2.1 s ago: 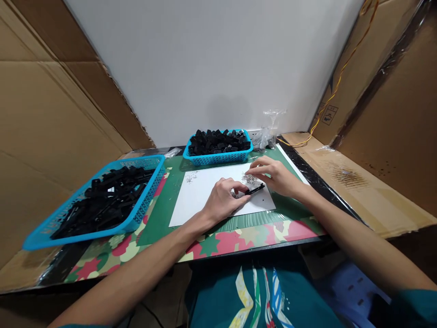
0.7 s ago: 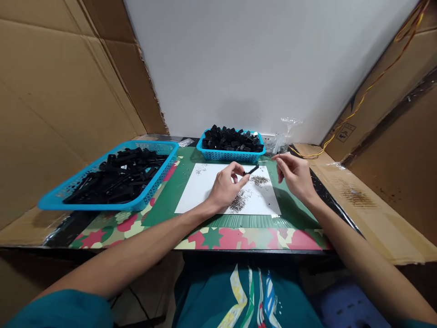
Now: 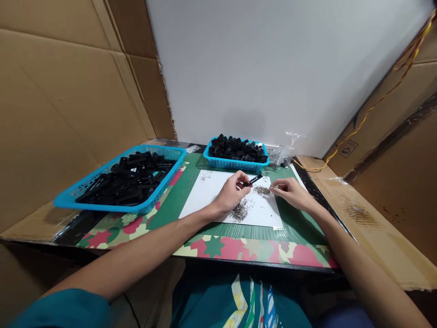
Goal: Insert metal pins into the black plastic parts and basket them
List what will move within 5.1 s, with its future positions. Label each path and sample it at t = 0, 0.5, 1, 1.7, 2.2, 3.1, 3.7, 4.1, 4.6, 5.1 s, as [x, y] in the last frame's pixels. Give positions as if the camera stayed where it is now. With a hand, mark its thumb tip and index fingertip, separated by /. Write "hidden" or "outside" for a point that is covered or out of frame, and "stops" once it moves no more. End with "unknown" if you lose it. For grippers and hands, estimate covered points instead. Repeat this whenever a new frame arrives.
black plastic part: [253, 180] [242, 154] hidden hidden hidden hidden hidden hidden hidden hidden
black plastic part: hidden hidden hidden hidden hidden [201, 151] [246, 184] [246, 182] [247, 181] [254, 196]
left hand: [253, 190]/[248, 185] [251, 155]/[251, 152] [252, 151]/[257, 147] [166, 174]/[163, 171] [161, 182]/[165, 175] [208, 142]/[209, 143] [252, 178]/[256, 179] [252, 185]/[255, 179] [254, 181]/[252, 179] [265, 196]/[264, 197]
right hand: [269, 188]/[271, 194] [269, 195]/[266, 199] [270, 194]/[268, 198] [273, 196]/[268, 197] [273, 196]/[269, 199] [267, 201]/[267, 203] [268, 198]/[271, 201] [269, 202]/[273, 203] [266, 192]/[271, 196] [264, 195]/[271, 199]

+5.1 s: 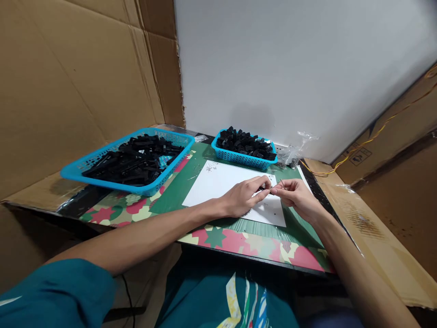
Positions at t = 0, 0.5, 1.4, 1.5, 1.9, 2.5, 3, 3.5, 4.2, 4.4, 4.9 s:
black plastic part: [260, 190] [264, 191] [263, 197] [264, 197] [265, 197] [262, 198] [263, 198] [263, 198] [262, 195] [262, 191] [248, 168]
left hand: [272, 191]/[270, 193] [269, 190]/[271, 194] [266, 203]/[267, 200] [267, 203]/[267, 200] [268, 203]/[267, 202] [269, 203]/[266, 203] [267, 203]/[264, 205] [268, 203]/[266, 204] [266, 201]/[271, 197] [266, 195]/[269, 190] [254, 169]/[258, 166]
right hand: [271, 190]/[276, 195] [270, 187]/[274, 193] [273, 194]/[278, 198] [273, 195]/[277, 199] [274, 196]/[277, 200] [273, 196]/[277, 201] [280, 191]/[276, 196] [271, 183]/[277, 189] [267, 185]/[274, 191] [273, 180]/[276, 187] [264, 189]/[261, 194]

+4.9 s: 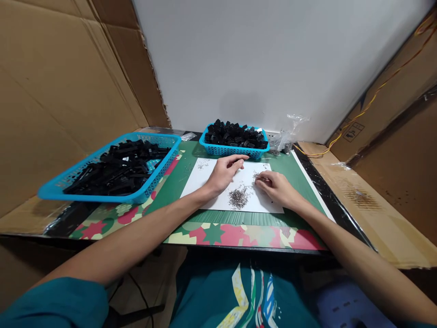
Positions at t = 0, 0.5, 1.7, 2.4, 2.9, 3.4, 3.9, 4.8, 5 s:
black plastic part: [239, 161] [241, 167] [253, 169] [261, 162] [262, 164] [262, 169] [260, 179] [262, 186] [260, 186]
thin metal pin tool: hidden hidden [265, 182] [276, 187] [270, 189] [266, 189] [273, 186] [267, 175] [265, 173]
left hand: [244, 161]/[249, 158] [248, 167]/[253, 169] [257, 173]/[256, 178] [262, 177]/[256, 164] [261, 178]/[261, 156] [260, 181]/[265, 169] [263, 174]/[266, 186] [261, 189]/[260, 187] [261, 190]/[261, 188]
right hand: [258, 180]/[256, 185] [254, 185]/[254, 188] [260, 178]/[256, 180] [267, 174]/[263, 174] [265, 176]/[260, 183] [263, 177]/[258, 184] [267, 177]/[264, 181] [268, 169]/[266, 172] [261, 170]/[265, 173]

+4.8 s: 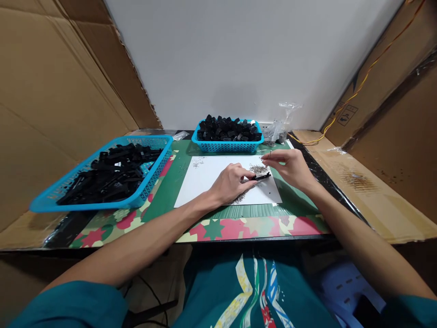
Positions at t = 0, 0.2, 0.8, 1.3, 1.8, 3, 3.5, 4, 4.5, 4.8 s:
black plastic part: [258, 179] [256, 179] [254, 179] [255, 178] [248, 155] hidden hidden hidden hidden hidden
thin metal pin tool: [261, 168] [259, 166] [258, 169] [269, 156] [279, 142] hidden hidden hidden hidden hidden
left hand: [257, 182]/[256, 180] [257, 183]/[257, 180] [258, 182]/[257, 184] [257, 181]/[256, 183] [244, 161]/[243, 156] [168, 124]/[171, 126] [148, 171]/[141, 162] [148, 159]/[141, 157] [140, 149]/[138, 149] [170, 126]/[170, 120]
right hand: [262, 161]/[261, 164] [255, 163]/[260, 165] [252, 167]/[259, 170] [254, 163]/[259, 167] [279, 145]/[280, 149] [272, 158]/[267, 161] [268, 163]/[264, 164] [257, 184]/[259, 187] [257, 186]/[257, 190] [260, 185]/[260, 190]

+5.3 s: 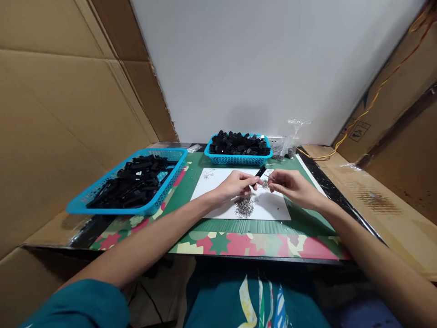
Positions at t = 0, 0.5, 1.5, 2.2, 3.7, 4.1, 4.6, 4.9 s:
black plastic part: [259, 174] [260, 179] [265, 185] [261, 193] [264, 194] [264, 187] [260, 187] [258, 178]
left hand: [263, 178]/[263, 187] [267, 187]/[262, 191] [267, 185]/[273, 179] [265, 185]/[258, 202] [264, 192]/[259, 210] [265, 190]/[269, 192] [268, 196]/[270, 181] [263, 187]/[266, 185]
right hand: [268, 185]/[271, 189] [265, 187]/[270, 182] [275, 177]/[279, 179] [271, 187]/[272, 188] [268, 191]/[270, 197] [267, 184]/[272, 195] [265, 182]/[271, 188] [264, 185]/[269, 191]

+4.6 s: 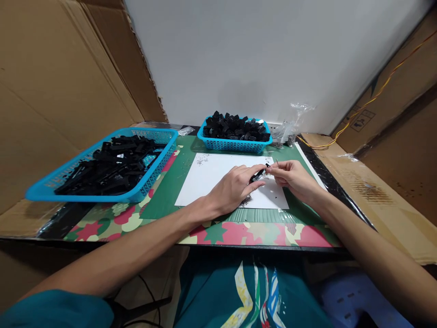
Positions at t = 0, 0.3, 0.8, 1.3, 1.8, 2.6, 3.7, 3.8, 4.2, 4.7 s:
black plastic part: [258, 175] [257, 165] [259, 168] [259, 169] [261, 159] [265, 168] [268, 183] [269, 186] [269, 187] [264, 188]
thin metal pin tool: [269, 166] [269, 166] [271, 167] [269, 170] [279, 191] [278, 193] hidden hidden hidden hidden
left hand: [266, 184]/[269, 168] [261, 175]/[265, 173] [259, 181]/[259, 181] [260, 177]/[257, 185] [260, 171]/[256, 163] [261, 179]/[270, 160] [261, 187]/[262, 182] [261, 189]/[263, 185] [264, 193]/[263, 191] [263, 191]/[262, 196]
right hand: [264, 169]/[269, 176] [264, 173]/[267, 179] [264, 179]/[270, 186] [262, 176]/[262, 179] [270, 177]/[268, 180] [265, 180]/[268, 189] [269, 183]/[270, 185] [273, 177]/[272, 182] [273, 165]/[275, 167] [259, 176]/[266, 178]

